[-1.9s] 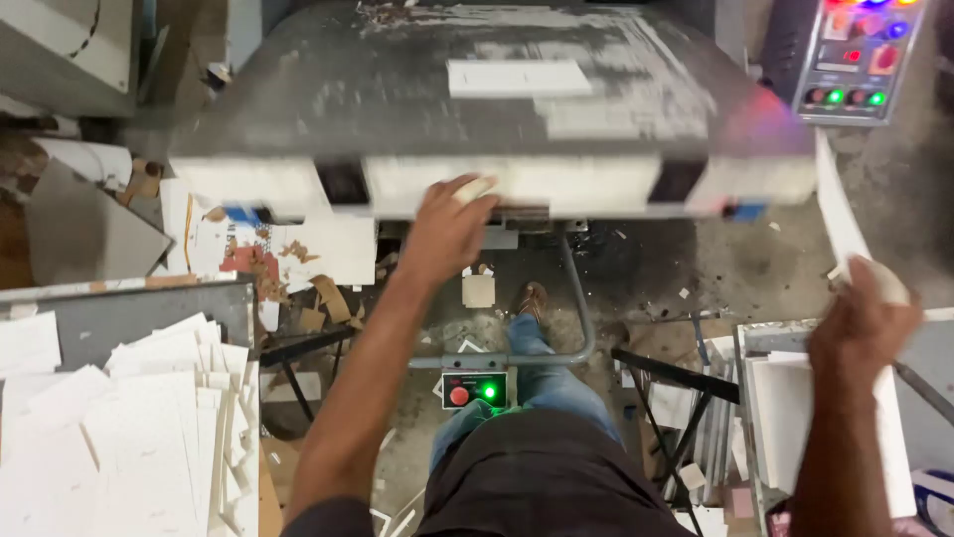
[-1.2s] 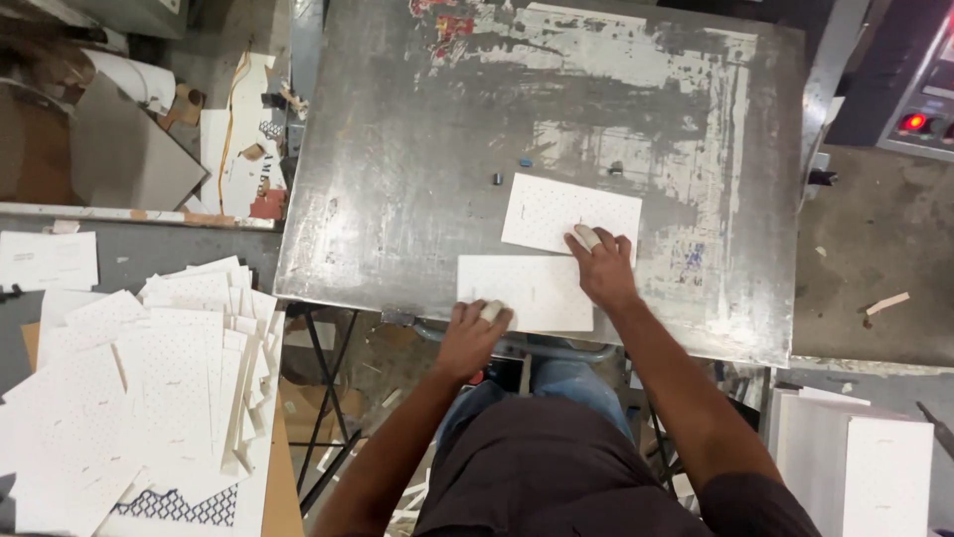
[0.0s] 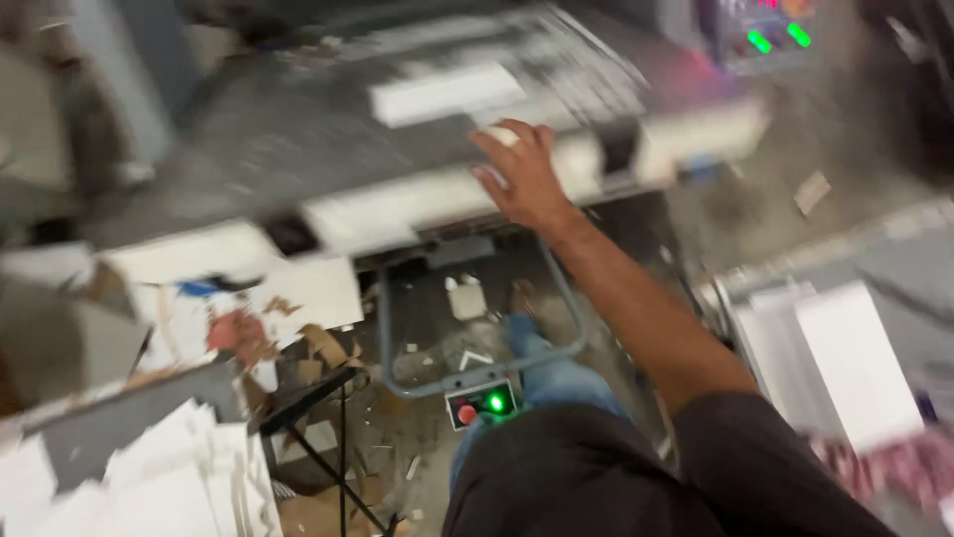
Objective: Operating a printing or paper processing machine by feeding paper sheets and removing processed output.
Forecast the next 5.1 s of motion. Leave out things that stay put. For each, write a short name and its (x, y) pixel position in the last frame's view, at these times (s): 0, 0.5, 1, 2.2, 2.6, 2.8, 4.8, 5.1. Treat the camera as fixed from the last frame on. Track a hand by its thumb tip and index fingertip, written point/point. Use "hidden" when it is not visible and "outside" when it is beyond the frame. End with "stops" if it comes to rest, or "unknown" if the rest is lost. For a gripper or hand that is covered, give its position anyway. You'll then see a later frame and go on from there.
white dotted card: (444, 94) hidden hidden (478, 307) (421, 346) (297, 373) outside outside
white dotted card: (860, 362) (892, 372) (878, 376) (486, 240) (470, 228) (468, 227) hidden (443, 79)
white dotted card: hidden hidden hidden (837, 359) (837, 359) (837, 359) hidden (808, 151)
right hand: (479, 181)/(478, 142) (790, 352)/(854, 330) (888, 423)/(878, 423) (526, 270)/(505, 256) (510, 258)/(490, 245) (504, 265)/(488, 241) (939, 326)/(928, 330) (820, 219)/(811, 194)

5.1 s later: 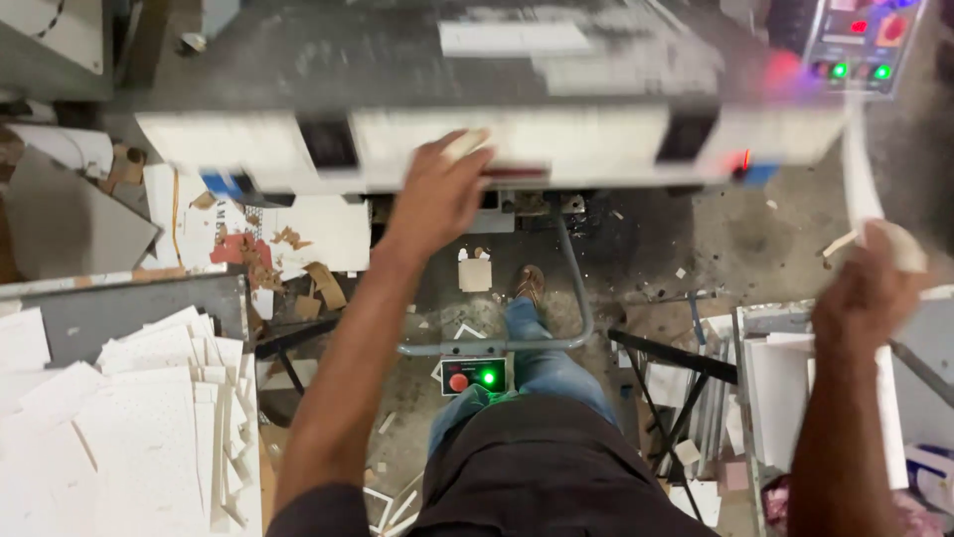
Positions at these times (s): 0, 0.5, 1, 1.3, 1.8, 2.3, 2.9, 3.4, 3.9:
white dotted card: (514, 39) (487, 264) (366, 327) (134, 410) (137, 435) (176, 379) stops
white dotted card: (862, 186) (523, 215) (505, 202) (506, 198) (506, 130) hidden hidden hidden (502, 207)
white dotted card: (852, 412) (852, 412) (852, 412) (852, 412) (852, 412) (872, 417) (867, 416) (933, 272) (570, 166)
left hand: (481, 190)/(487, 152) (510, 336)/(495, 285) (354, 359)/(357, 335) (123, 471)/(129, 456) (221, 462)/(178, 459) (299, 412)/(287, 394) (335, 366)/(328, 344) (446, 256)/(455, 232) (532, 282)/(510, 235)
right hand: (861, 256)/(860, 228) (555, 245)/(537, 229) (534, 238)/(519, 224) (518, 242)/(519, 206) (515, 170)/(527, 124) (775, 358)/(851, 340) (900, 445)/(901, 457) (933, 341)/(927, 320) (598, 207)/(586, 193)

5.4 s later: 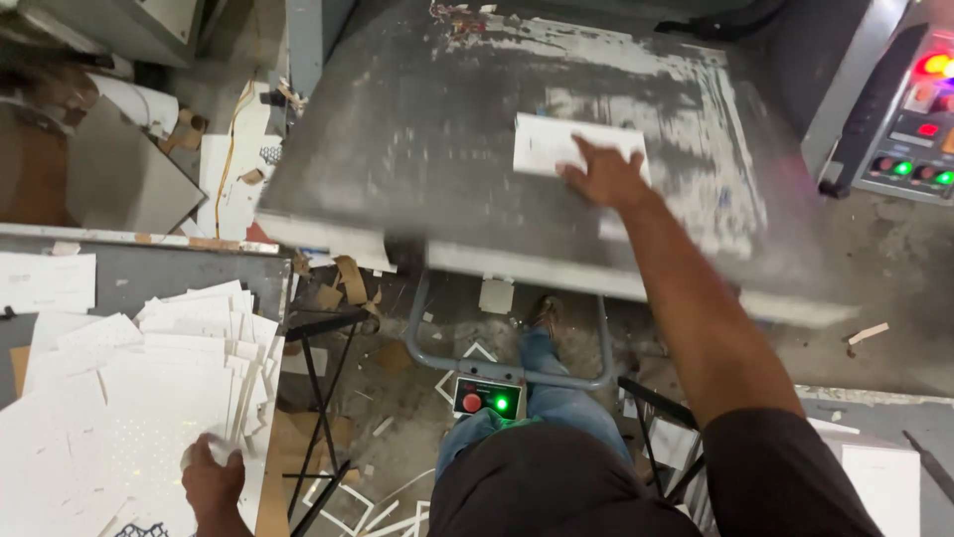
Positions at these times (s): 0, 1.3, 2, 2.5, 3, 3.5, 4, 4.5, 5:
white dotted card: (578, 149) hidden (589, 202) (522, 313) (241, 307) (165, 412) (175, 404) stops
white dotted card: (885, 492) (888, 492) (731, 202) (575, 216) (572, 211) (581, 148) hidden hidden hidden
white dotted card: hidden hidden (887, 477) (887, 477) (887, 477) (887, 477) (887, 477) (875, 489) outside
left hand: (237, 449)/(204, 430) (396, 350)/(397, 325) (575, 272)/(565, 226) (486, 355)/(500, 333) (233, 370)/(233, 357) (238, 435)/(202, 428) (253, 411)/(222, 406) (354, 364)/(343, 339) (440, 290)/(448, 267)
right hand: (560, 170)/(577, 135) (895, 512)/(908, 506) (725, 250)/(717, 231) (573, 258)/(562, 240) (553, 262)/(565, 221) (552, 178)/(579, 139) (717, 314)/(748, 292) (816, 500)/(846, 493) outside

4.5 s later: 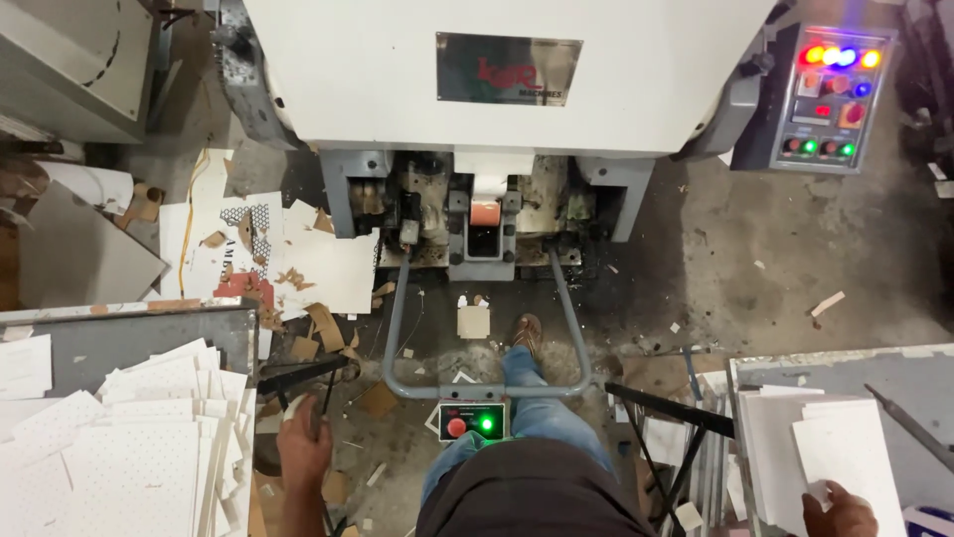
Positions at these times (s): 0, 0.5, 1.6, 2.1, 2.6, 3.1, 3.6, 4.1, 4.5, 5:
white dotted card: hidden hidden (446, 332) (126, 396) (126, 485) (140, 473) stops
white dotted card: (847, 474) (925, 413) (499, 239) (501, 228) (506, 187) hidden hidden hidden (526, 206) (469, 321)
white dotted card: hidden (836, 441) (836, 441) (836, 441) (836, 441) (836, 441) (856, 481) (795, 375) (691, 194) (521, 244)
left hand: (323, 420)/(310, 396) (396, 333)/(402, 310) (440, 384)/(453, 362) (131, 481)/(131, 460) (212, 509)/(158, 507) (331, 444)/(316, 414) (383, 415)/(384, 389) (426, 341)/(430, 319) (530, 265)/(521, 225) (462, 376)/(475, 355)
right hand: (803, 497)/(830, 486) (942, 429)/(950, 415) (521, 283)/(508, 268) (510, 285)/(509, 247) (493, 208)/(509, 174) (642, 322)/(656, 297) (820, 511)/(844, 500) unknown

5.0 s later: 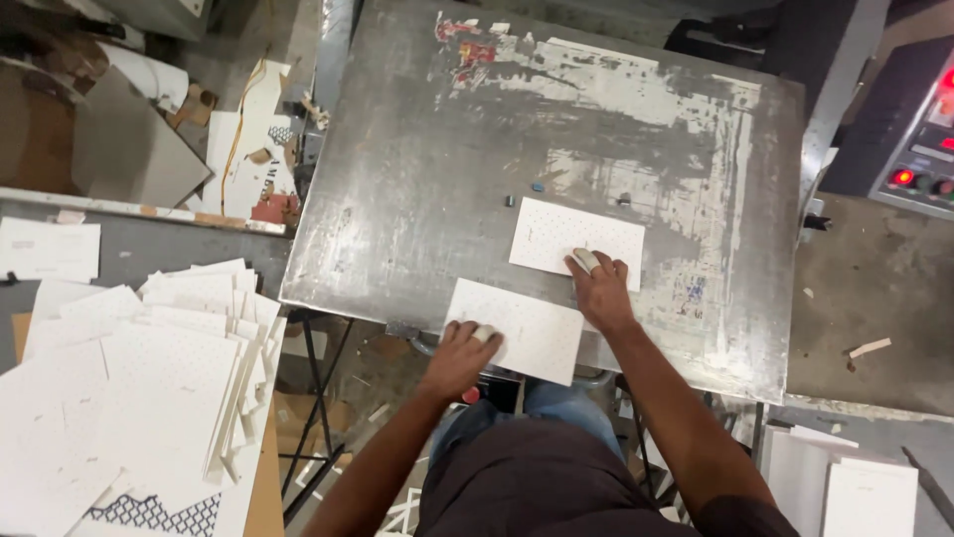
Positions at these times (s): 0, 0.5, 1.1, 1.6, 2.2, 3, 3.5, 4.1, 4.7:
white dotted card: (511, 331) (197, 339) (158, 431) (186, 417) (186, 417) (186, 417) (186, 417) hidden hidden
white dotted card: (577, 243) (562, 237) (608, 172) hidden hidden (600, 206) (514, 345) (172, 371) (146, 418)
white dotted card: (871, 503) (871, 503) (871, 503) (871, 503) outside (818, 240) (575, 249) (572, 241) (583, 131)
left hand: (480, 352)/(497, 334) (235, 339)/(245, 336) (236, 421)/(204, 418) unknown
right hand: (577, 280)/(568, 260) (572, 273)/(562, 249) (575, 203)/(593, 168) (766, 395)/(803, 382) outside (828, 293)/(824, 284) (569, 285)/(561, 266) (561, 281)/(561, 250) (564, 175)/(581, 135)

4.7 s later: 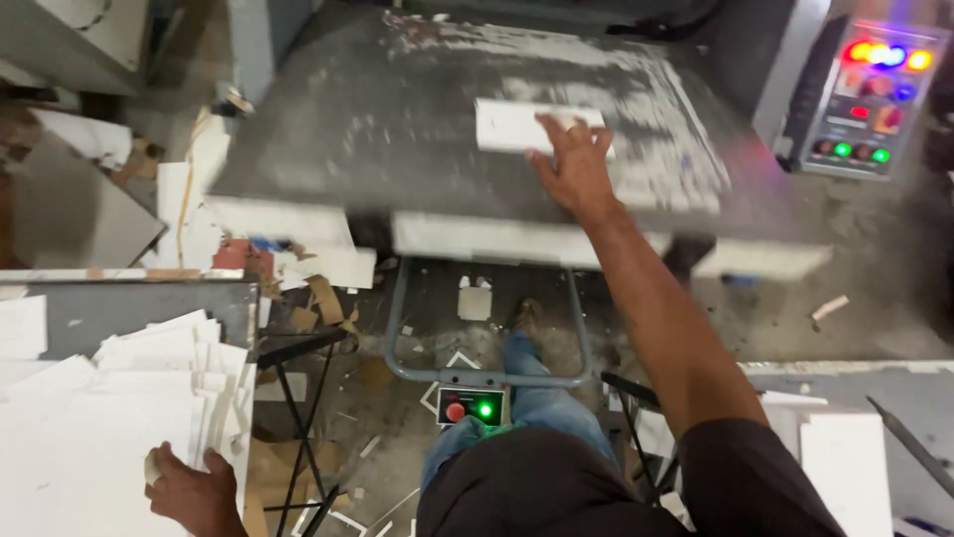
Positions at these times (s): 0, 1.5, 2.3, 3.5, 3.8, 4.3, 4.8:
white dotted card: (134, 455) (162, 447) (162, 447) hidden hidden hidden hidden
white dotted card: (541, 128) hidden (526, 309) (163, 450) (178, 434) stops
white dotted card: (847, 474) outside (563, 253) (569, 156) hidden hidden hidden
left hand: (214, 454)/(172, 452) (469, 294)/(477, 272) (515, 383)/(510, 334) (239, 467)/(208, 468) (235, 455)/(201, 457) (280, 397)/(255, 383) (345, 346)/(332, 320)
right hand: (531, 176)/(542, 138) outside (559, 284)/(549, 268) (538, 191)/(555, 150) (596, 242)/(606, 213) (782, 498)/(875, 505) (841, 513)/(842, 528)

